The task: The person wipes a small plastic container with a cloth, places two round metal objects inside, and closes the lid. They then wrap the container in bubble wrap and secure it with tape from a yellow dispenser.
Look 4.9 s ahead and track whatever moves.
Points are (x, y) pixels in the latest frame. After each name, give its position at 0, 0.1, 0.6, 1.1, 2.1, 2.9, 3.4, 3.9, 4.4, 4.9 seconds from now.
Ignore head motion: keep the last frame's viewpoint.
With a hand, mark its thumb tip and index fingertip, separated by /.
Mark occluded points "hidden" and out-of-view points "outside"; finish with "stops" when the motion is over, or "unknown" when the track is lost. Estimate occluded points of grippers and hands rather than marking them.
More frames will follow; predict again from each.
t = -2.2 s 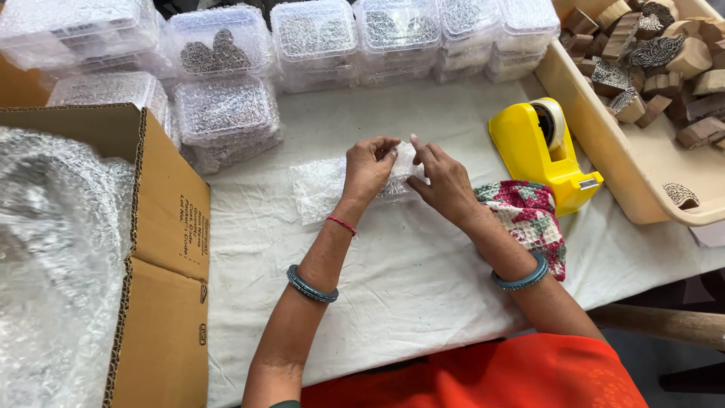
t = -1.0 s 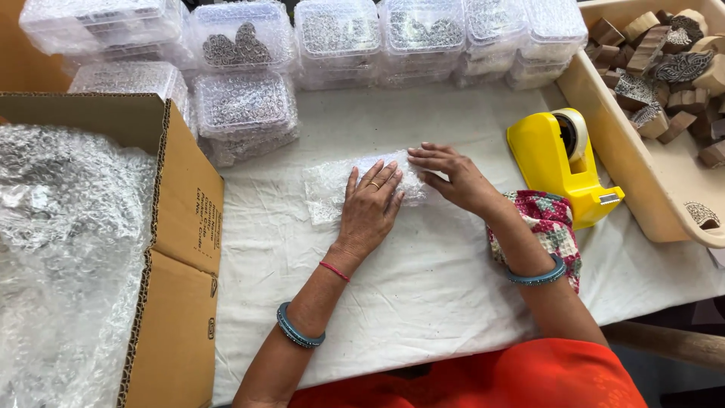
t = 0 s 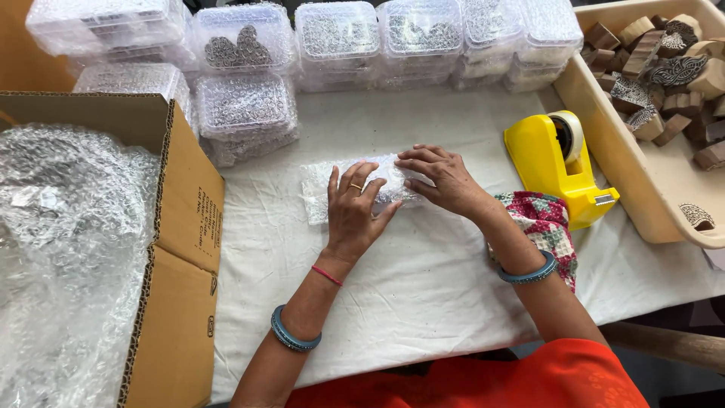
bubble-wrapped small plastic container: (376, 185) (376, 184) (374, 183) (376, 182) (377, 184) (368, 186) (367, 185) (370, 184) (361, 186) (359, 187)
left hand: (400, 202)/(385, 184) (401, 206)/(385, 183) (392, 185)/(394, 174) (387, 191)/(394, 178) (380, 192)/(384, 191) (406, 218)/(395, 188) (409, 222)/(397, 181) (405, 220)/(395, 182) (394, 219)/(391, 182) (392, 222)/(389, 185)
right hand: (405, 185)/(397, 164) (404, 184)/(395, 163) (404, 183)/(397, 159) (405, 180)/(398, 160) (404, 181)/(396, 161) (402, 183)/(394, 156) (400, 182)/(393, 151) (413, 185)/(409, 148) (617, 193)/(617, 184) (597, 180)/(594, 179)

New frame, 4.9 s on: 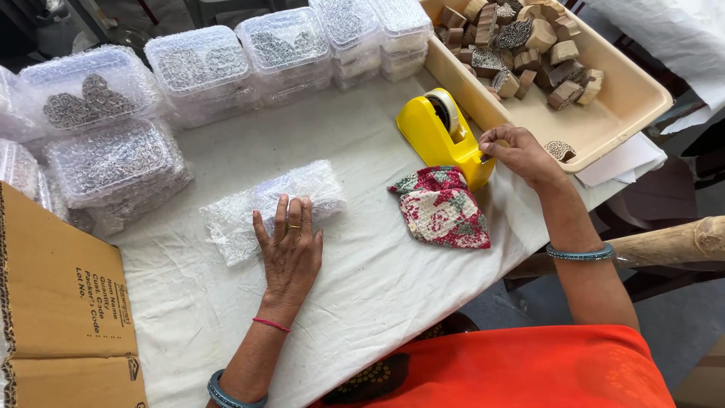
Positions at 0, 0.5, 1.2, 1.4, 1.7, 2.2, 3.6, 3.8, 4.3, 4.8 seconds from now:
piece of clear tape: hidden (501, 163) (385, 185) (303, 193) (293, 191) (301, 195) hidden hidden hidden hidden
left hand: (321, 234)/(306, 200) (320, 233)/(305, 199) (327, 235)/(312, 204) (325, 232)/(310, 202) (321, 230)/(307, 199) (322, 230)/(310, 198) (211, 224)/(189, 220) (246, 218)/(195, 214) (261, 256)/(254, 245) (252, 230)/(242, 234)
right hand: (483, 145)/(481, 145) (506, 167)/(504, 171) (391, 184)/(393, 183) (301, 190)/(310, 188) (288, 186)/(301, 183) (300, 190)/(309, 183) (280, 211)/(273, 207) (279, 223)/(274, 219) (286, 242)/(266, 226) (275, 231)/(277, 225)

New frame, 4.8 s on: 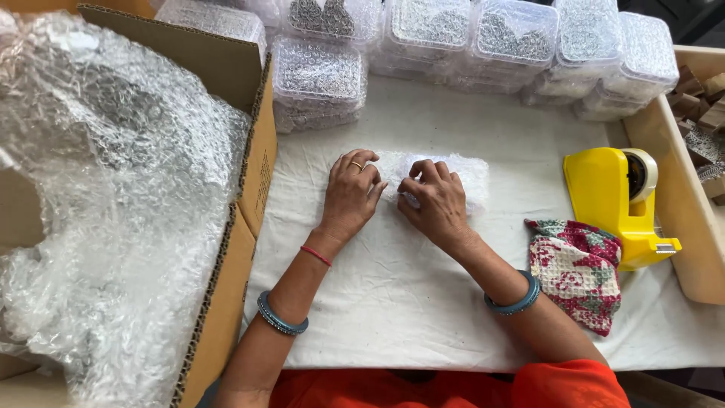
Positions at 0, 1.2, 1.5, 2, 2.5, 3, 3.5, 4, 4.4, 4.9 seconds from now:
bubble-wrapped small plastic container: (428, 182) (438, 183) (437, 184) (437, 185) (444, 183) (446, 184) (447, 182) (452, 183) (451, 184) (440, 182)
left hand: (385, 184)/(376, 183) (392, 171)/(393, 162) (390, 176)/(385, 166) (385, 178)/(392, 165) (405, 153)/(412, 148) (431, 132)/(424, 153) (438, 202)/(417, 150) (446, 194)/(423, 151) (447, 193)/(431, 149) (424, 190)/(393, 148)
right hand: (402, 195)/(407, 192) (400, 196)/(405, 189) (403, 193)/(401, 170) (402, 192)/(402, 178) (441, 179)/(434, 161) (426, 168)/(431, 151) (437, 167)/(439, 155) (480, 182)/(485, 156) (474, 184)/(479, 157) (472, 185)/(466, 164)

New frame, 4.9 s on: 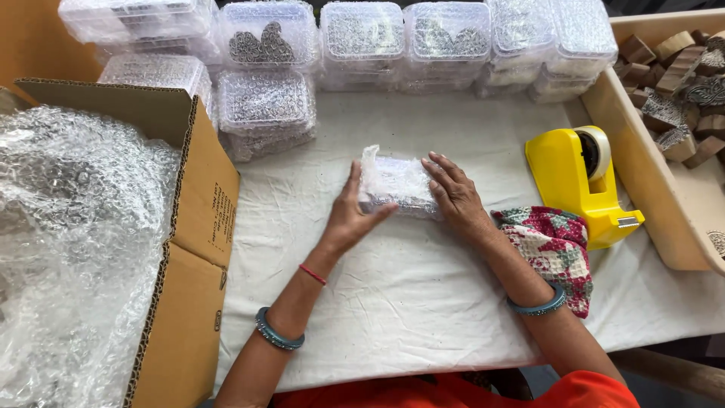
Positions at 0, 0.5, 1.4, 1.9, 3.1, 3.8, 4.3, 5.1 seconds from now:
bubble-wrapped small plastic container: (401, 185) (404, 182) (402, 187) (392, 181) (388, 185) (382, 185) stops
left hand: (385, 195)/(352, 159) (371, 160)/(367, 145) (417, 192)/(387, 147) (373, 184)/(372, 155) (362, 157)/(364, 157) (340, 155)/(344, 151) (353, 171)/(344, 156) (341, 171)/(351, 162)
right hand: (432, 183)/(424, 163) (425, 185)/(418, 162) (413, 186)/(400, 158) (420, 188)/(394, 168) stops

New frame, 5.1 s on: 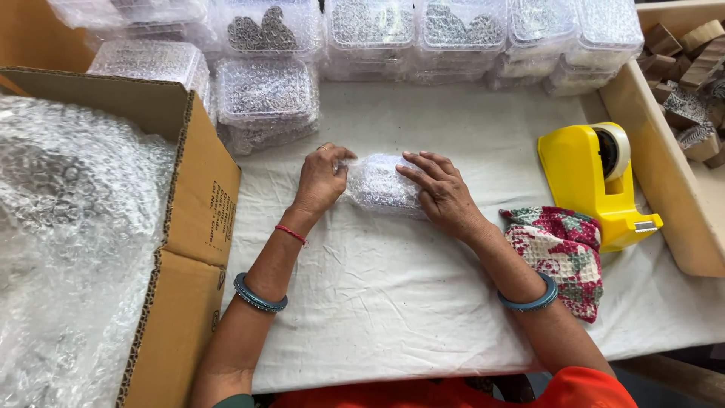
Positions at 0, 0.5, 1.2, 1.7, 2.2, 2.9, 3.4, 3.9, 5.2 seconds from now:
left hand: (344, 166)/(355, 157) (338, 171)/(355, 163) (340, 168)/(350, 165) (346, 178)/(346, 163) (347, 162)/(355, 156) (354, 162)/(363, 155) (376, 177)/(375, 152) (339, 165)/(344, 140) (369, 173)/(377, 156)
right hand: (427, 189)/(398, 168) (426, 189)/(398, 169) (428, 191)/(399, 168) (427, 189)/(399, 168) (426, 190)/(398, 169) (415, 197)/(367, 176) (414, 192)/(387, 169) (413, 187)/(389, 180) (402, 186)/(393, 180)

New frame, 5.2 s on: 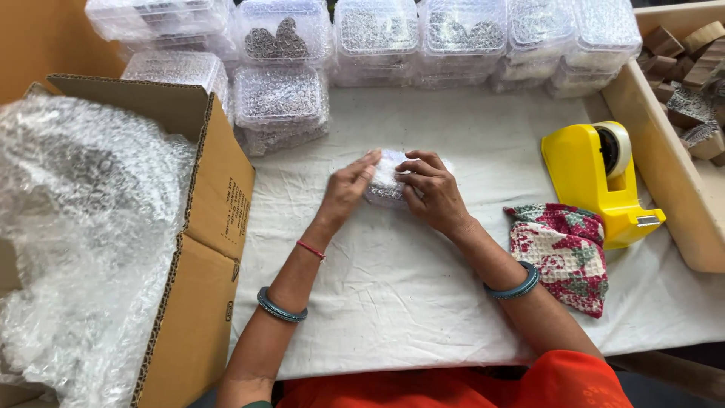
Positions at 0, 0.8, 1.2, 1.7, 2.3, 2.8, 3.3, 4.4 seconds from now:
bubble-wrapped small plastic container: (402, 179) (421, 177) (414, 177) (411, 177) (411, 175) (419, 172) (413, 173) (411, 172)
left hand: (375, 171)/(383, 155) (394, 171)/(391, 165) (400, 170)/(396, 159) (392, 178)/(396, 165) (396, 177)/(400, 166) (397, 177)/(398, 164) stops
right hand: (407, 183)/(398, 178) (446, 181)/(448, 163) (429, 194)/(426, 168) (429, 194)/(426, 168) (422, 189)/(420, 165) (477, 206)/(485, 170) (649, 196)/(650, 194) (667, 241)/(671, 243)

